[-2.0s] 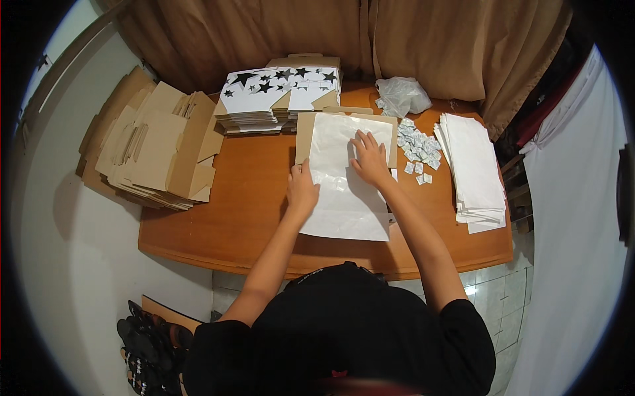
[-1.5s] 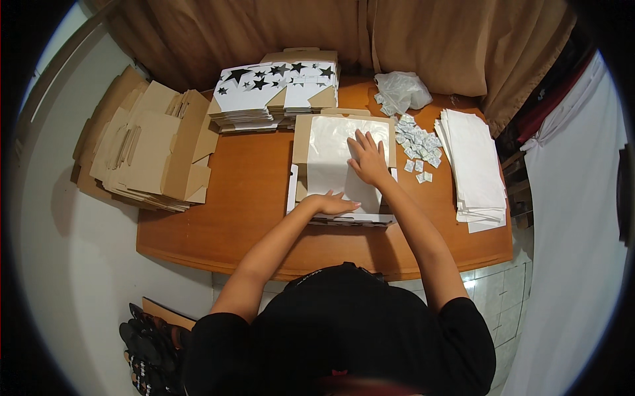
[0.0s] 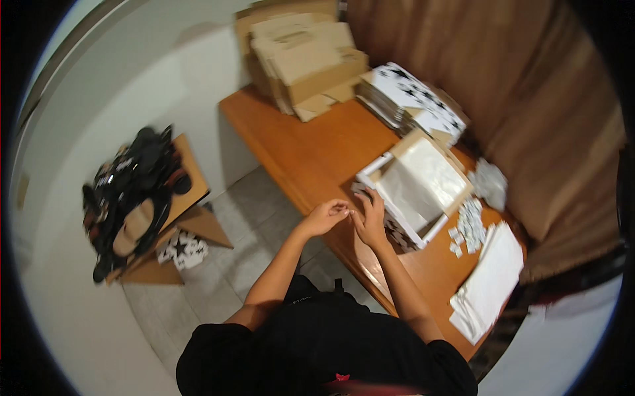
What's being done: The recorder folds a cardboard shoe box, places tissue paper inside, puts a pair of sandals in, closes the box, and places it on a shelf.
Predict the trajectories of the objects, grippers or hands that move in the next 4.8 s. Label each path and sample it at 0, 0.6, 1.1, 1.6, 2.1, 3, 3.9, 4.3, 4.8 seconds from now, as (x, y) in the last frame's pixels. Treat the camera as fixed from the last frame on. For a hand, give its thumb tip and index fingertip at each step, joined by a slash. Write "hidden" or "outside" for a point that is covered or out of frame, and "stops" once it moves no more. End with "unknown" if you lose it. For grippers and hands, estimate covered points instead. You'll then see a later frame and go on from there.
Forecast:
pair of black jeweled sandals: (127, 166) (127, 166) (127, 166) (127, 167) (124, 173) (226, 162) (410, 196) (399, 202) (394, 213)
left hand: (347, 211)/(346, 203) (176, 237)/(176, 234) (127, 198)/(131, 200) (133, 178)/(126, 190) (125, 186)/(124, 192) (207, 136)/(213, 122) (376, 185)/(382, 156) (368, 180)/(379, 158) (368, 182)/(380, 161)
right hand: (354, 210)/(359, 194) (193, 232)/(188, 222) (145, 206)/(140, 194) (135, 182)/(141, 171) (131, 171)/(139, 166) (233, 192)/(243, 166) (423, 213)/(428, 201) (410, 217)/(412, 207) (404, 225)/(410, 216)

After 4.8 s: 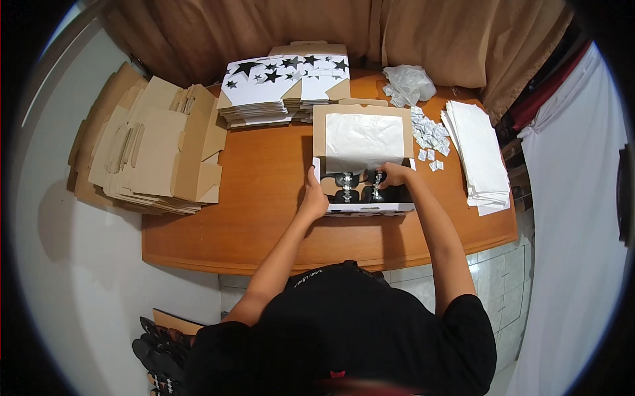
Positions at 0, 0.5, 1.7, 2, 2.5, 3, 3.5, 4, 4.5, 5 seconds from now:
white tissue paper sheet: (364, 142) (364, 142) (364, 142) (364, 146) (366, 156) (366, 187) stops
small silica gel packet: (434, 165) (405, 157) (398, 160) (360, 175) (360, 175) hidden hidden hidden hidden hidden
left hand: (320, 195)/(310, 167) (364, 188)/(354, 167) (328, 148)/(321, 134) (330, 144)/(319, 125) (329, 152)/(330, 147) (329, 192)/(331, 183) (326, 191)/(323, 172) (324, 188)/(321, 168) (332, 194)/(336, 186) (366, 205)/(352, 198)
right hand: (380, 190)/(375, 177) (406, 160)/(405, 154) (395, 163)/(398, 157) (381, 160)/(390, 145) (395, 155)/(400, 151) (405, 190)/(402, 187) (407, 185)/(410, 174) (408, 183)/(413, 174) (406, 192)/(405, 184) (382, 196)/(387, 193)

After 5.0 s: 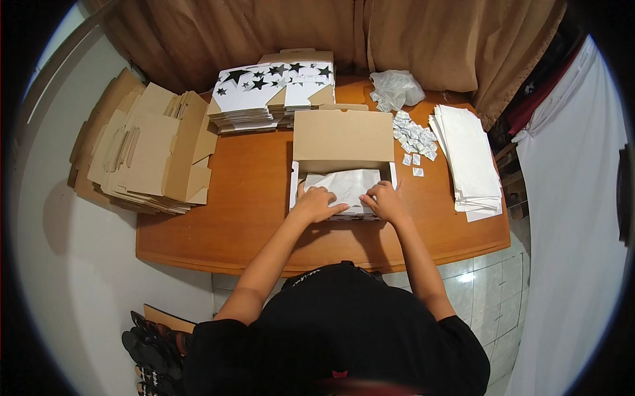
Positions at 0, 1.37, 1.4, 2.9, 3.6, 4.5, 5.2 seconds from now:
left hand: (345, 208)/(333, 202) (292, 199)/(290, 190) (293, 200)/(290, 191) (335, 231)/(337, 217) (329, 233)/(338, 220) (337, 217)/(339, 213) (336, 214)/(336, 210)
right hand: (362, 200)/(368, 197) (388, 200)/(392, 186) (382, 205)/(389, 188) (369, 211)/(373, 192) (370, 215)/(370, 200) (352, 220)/(352, 213) (345, 212)/(346, 211)

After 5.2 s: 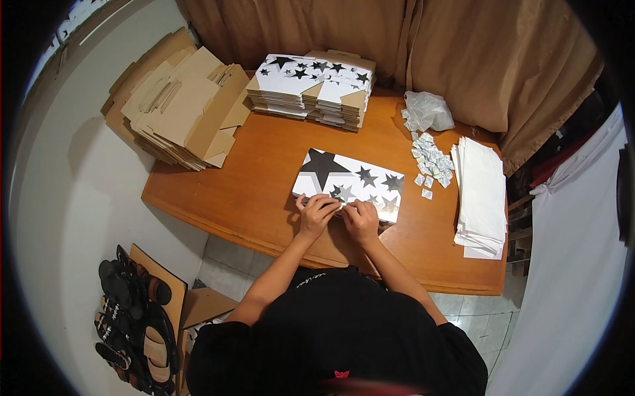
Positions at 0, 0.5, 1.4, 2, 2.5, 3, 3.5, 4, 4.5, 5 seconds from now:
star-patterned shoe box: (348, 188) (343, 187) (301, 214) (174, 264) (95, 334) (95, 363) (93, 377) hidden hidden hidden
left hand: (336, 210)/(338, 206) (330, 206)/(334, 202) (283, 246)/(288, 238) (186, 320)/(174, 278) (148, 390)/(114, 354) outside/(127, 390) (139, 391)/(118, 395) unknown
right hand: (345, 210)/(347, 209) (376, 180)/(386, 165) (321, 272)/(329, 225) unknown

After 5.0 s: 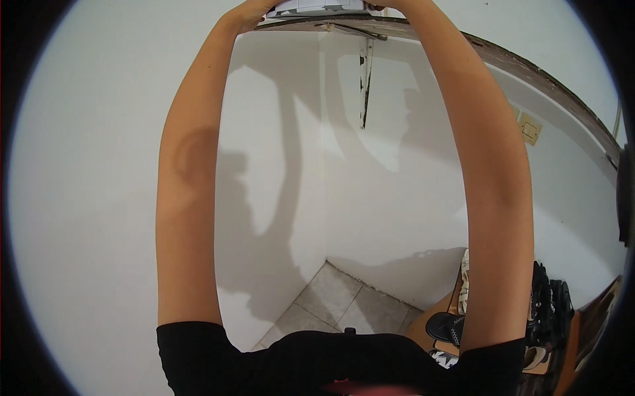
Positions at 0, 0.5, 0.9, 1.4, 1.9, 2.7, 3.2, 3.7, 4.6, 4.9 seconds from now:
star-patterned shoe box: (317, 7) (296, 16) (290, 25) (281, 30) (284, 29) (319, 23) hidden hidden hidden hidden
left hand: outside (270, 18)/(268, 13) (262, 24)/(263, 25) (257, 28)/(260, 30) (258, 30)/(260, 31) outside unknown
right hand: outside (299, 1)/(334, 2) (290, 7)/(322, 6) (286, 22)/(316, 18) (287, 23)/(315, 16) (374, 85)/(390, 44) (566, 334)/(586, 311) unknown

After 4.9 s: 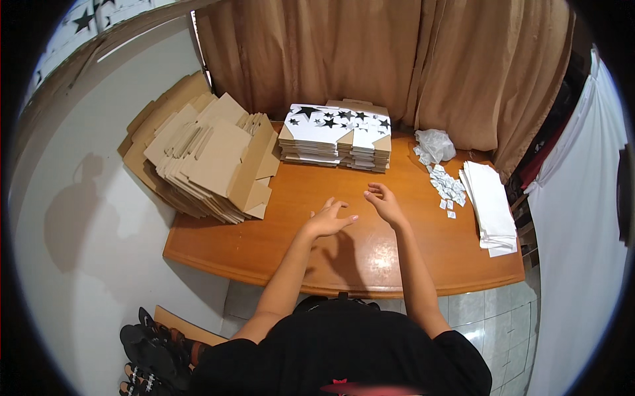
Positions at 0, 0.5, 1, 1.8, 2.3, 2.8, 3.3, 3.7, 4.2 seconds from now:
star-patterned shoe box: (337, 122) (339, 126) (337, 127) (353, 128) (382, 131) (347, 181) (361, 191) (359, 227) (366, 228)
left hand: (358, 218)/(343, 205) (355, 176)/(341, 169) (354, 159)/(350, 146) (357, 136)/(371, 124) (353, 112)/(359, 94) (324, 155)/(322, 159) (322, 177)/(321, 181) (304, 230)/(305, 231) (292, 225)/(298, 229)
right hand: (364, 193)/(369, 185) (369, 155)/(376, 149) (362, 149)/(373, 147) (381, 159)/(392, 147) (383, 180)/(415, 171) (385, 232)/(389, 234) (381, 243)/(382, 243) (425, 244)/(429, 237) (426, 229)/(428, 219)

